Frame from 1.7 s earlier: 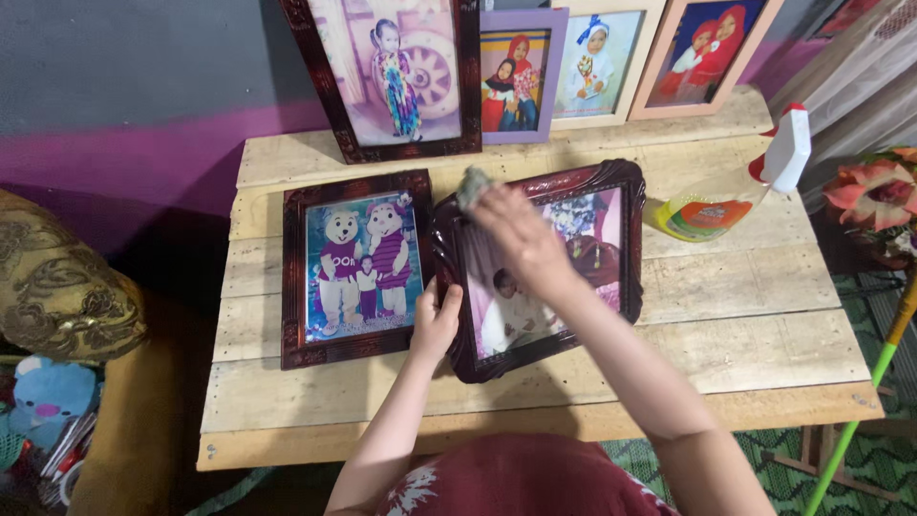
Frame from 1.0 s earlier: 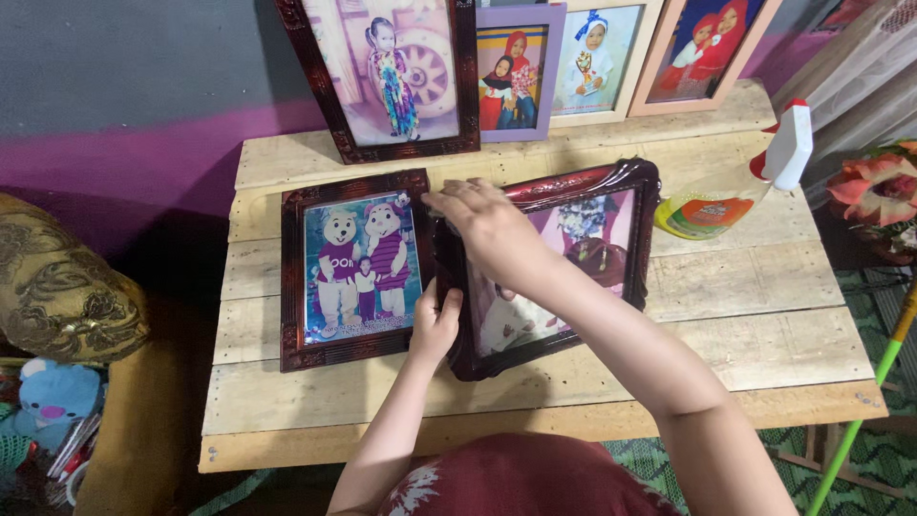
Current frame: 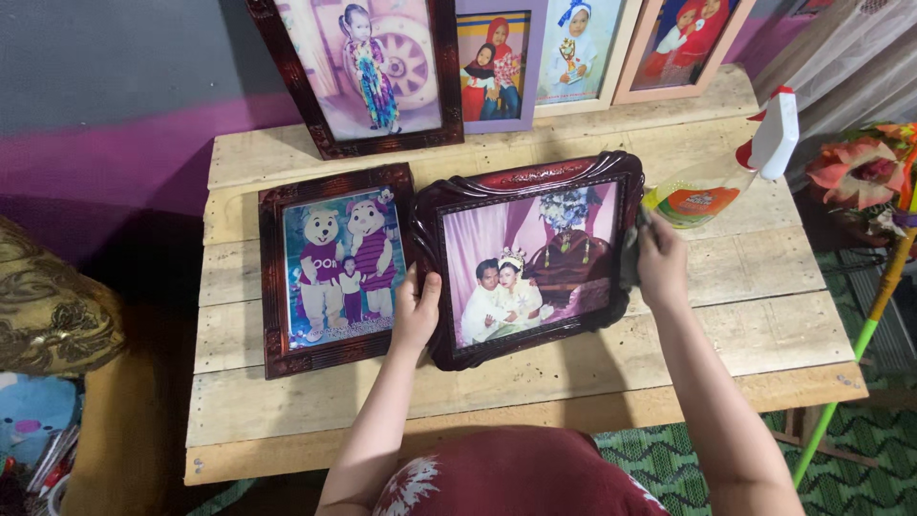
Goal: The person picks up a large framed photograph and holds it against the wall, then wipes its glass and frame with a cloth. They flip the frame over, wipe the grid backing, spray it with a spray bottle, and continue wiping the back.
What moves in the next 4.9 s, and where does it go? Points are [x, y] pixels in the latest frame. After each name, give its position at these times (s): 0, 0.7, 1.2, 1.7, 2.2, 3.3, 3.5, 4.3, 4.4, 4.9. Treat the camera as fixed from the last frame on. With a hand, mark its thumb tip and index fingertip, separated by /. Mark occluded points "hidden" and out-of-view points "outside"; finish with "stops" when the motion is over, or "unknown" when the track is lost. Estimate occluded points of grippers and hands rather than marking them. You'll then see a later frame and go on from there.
small grey-green cloth: [635, 244] [512, 179] [405, 218] [412, 270] [432, 332] [504, 312] [592, 264] [594, 240] [530, 250] [505, 207]
left hand: [436, 272]/[440, 262] [456, 283]/[449, 256] [452, 282]/[445, 241] [362, 249]/[429, 246] [439, 252]/[443, 240] [441, 234]/[447, 231] [434, 235]/[440, 234] [443, 251]/[434, 227] [442, 249]/[443, 229] [445, 263]/[439, 232]
right hand: [642, 230]/[638, 213] [545, 210]/[530, 188] [443, 233]/[409, 228] [451, 301]/[420, 302] [466, 365]/[434, 364] [541, 356]/[524, 343] [614, 300]/[608, 281] [614, 257]/[609, 234] [551, 286]/[535, 265] [511, 272]/[491, 245]

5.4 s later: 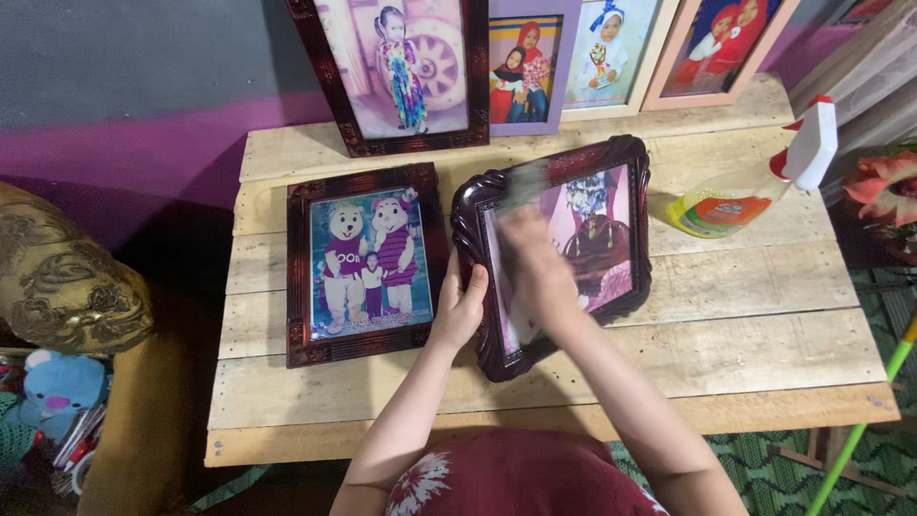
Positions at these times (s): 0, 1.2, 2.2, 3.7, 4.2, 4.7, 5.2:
ornate dark red framed wedding photo: [555, 255] [549, 256] [551, 253] [541, 262] [539, 266] [541, 259] [542, 258]
small grey-green cloth: [524, 188] [623, 259] [631, 228] [552, 225] [496, 250] [523, 241] [490, 300]
left hand: [482, 266]/[472, 231] [468, 262]/[462, 233] [472, 267]/[464, 236] [458, 263]/[461, 239] [457, 263]/[460, 245] [460, 265]/[458, 237] [455, 264]/[453, 238]
right hand: [529, 254]/[514, 223] [627, 304]/[616, 278] [636, 271]/[623, 243] [560, 262]/[544, 247] [522, 296]/[501, 279] [524, 286]/[514, 263] [523, 325]/[493, 310]

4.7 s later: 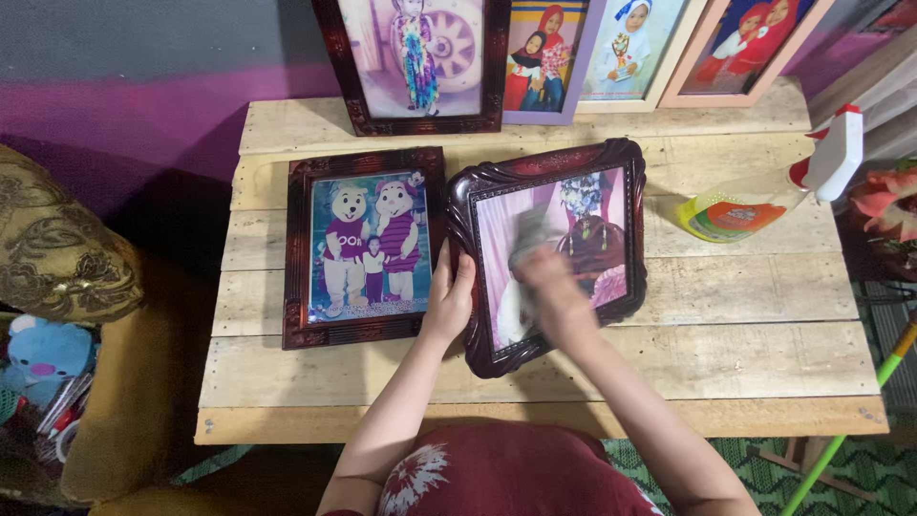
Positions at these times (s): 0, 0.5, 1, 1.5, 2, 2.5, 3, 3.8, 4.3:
small grey-green cloth: [533, 234] [495, 292] [514, 197] [506, 198] [494, 235] [502, 260] [520, 240] [624, 264] [584, 260]
right hand: [530, 279]/[522, 255] [527, 319]/[498, 303] [537, 241]/[520, 214] [523, 267]/[502, 237] [522, 286]/[506, 264] [530, 301]/[507, 285] [538, 295]/[518, 268] [619, 314]/[608, 288] [590, 309]/[578, 284]

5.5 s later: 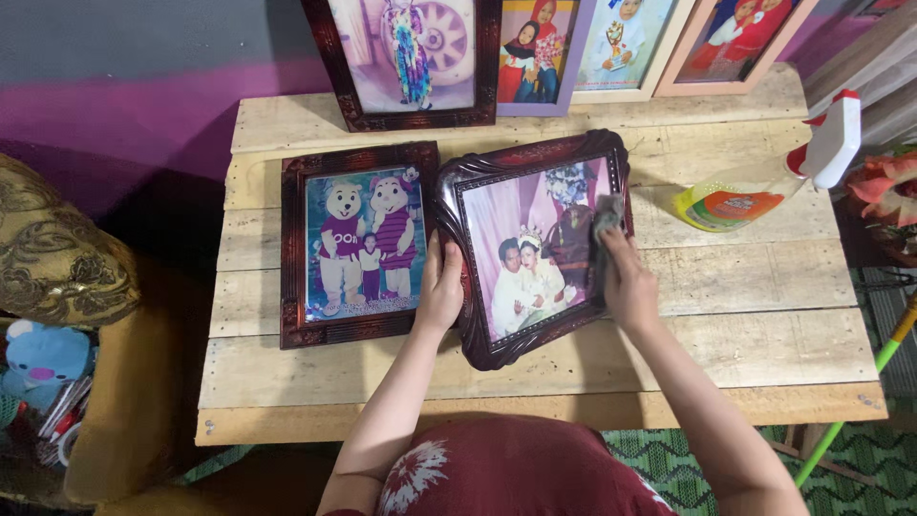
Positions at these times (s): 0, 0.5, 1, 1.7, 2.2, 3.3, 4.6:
small grey-green cloth: [608, 218] [564, 162] [544, 260] [623, 222] [601, 183] [498, 183] [619, 251]
right hand: [603, 257]/[593, 235] [572, 211]/[560, 187] [575, 282]/[559, 268] [613, 270]/[605, 243] [579, 234]/[568, 216] [521, 235]/[500, 212] [631, 292]/[615, 269]

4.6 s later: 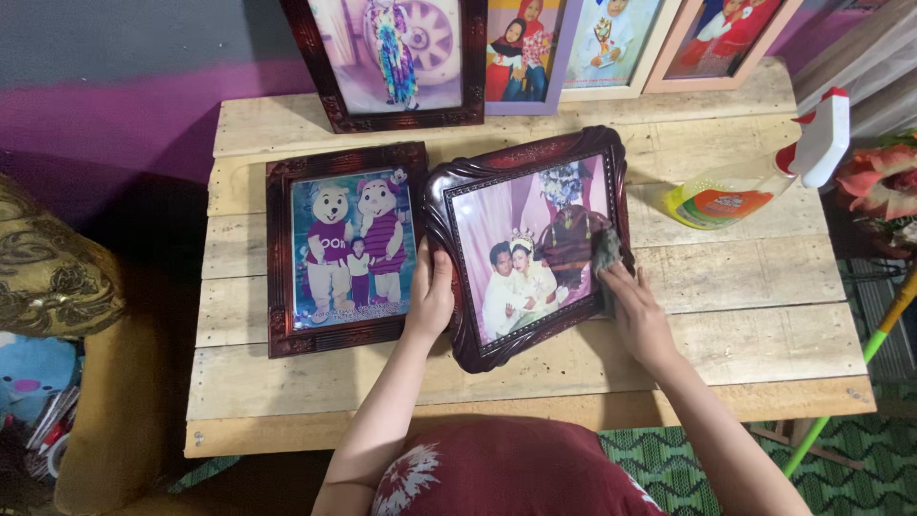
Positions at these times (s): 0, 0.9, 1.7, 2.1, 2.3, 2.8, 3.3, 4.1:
small grey-green cloth: [606, 249] [526, 292] [494, 312] [572, 265] [487, 298] [491, 234] [490, 244] [504, 240]
left hand: [440, 251]/[447, 225] [440, 242]/[434, 225] [433, 240]/[427, 224] [431, 240]/[429, 222] [433, 241]/[427, 224] [435, 245]/[440, 226] stops
right hand: [619, 290]/[603, 268] [553, 331]/[530, 312] [529, 355]/[507, 335] [579, 314]/[562, 290] [519, 330]/[495, 314] [532, 257]/[511, 240] [535, 256]/[529, 248] [532, 286]/[509, 266]

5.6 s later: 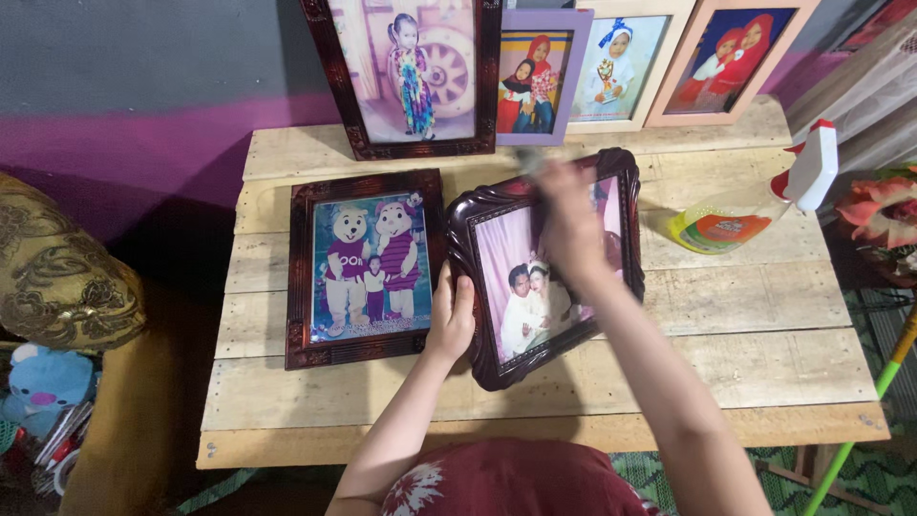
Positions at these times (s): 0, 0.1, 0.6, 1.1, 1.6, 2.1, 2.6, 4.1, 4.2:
small grey-green cloth: [536, 159] [600, 150] [630, 259] [550, 319] [484, 260] [461, 280] [467, 273] [606, 245] [609, 264]
left hand: [466, 277]/[466, 249] [466, 277]/[467, 251] [461, 274]/[468, 253] [459, 270]/[466, 249] [431, 280]/[456, 242] [421, 283]/[455, 246] [424, 281]/[448, 247] [443, 280]/[452, 247] [441, 280]/[451, 248]
right hand: [563, 201]/[543, 175] [612, 184]/[606, 154] [642, 301]/[626, 279] [571, 356]/[547, 338] [501, 296]/[473, 270] [500, 322]/[463, 308] [502, 297]/[471, 285] [618, 285]/[605, 259] [622, 302]/[606, 278]

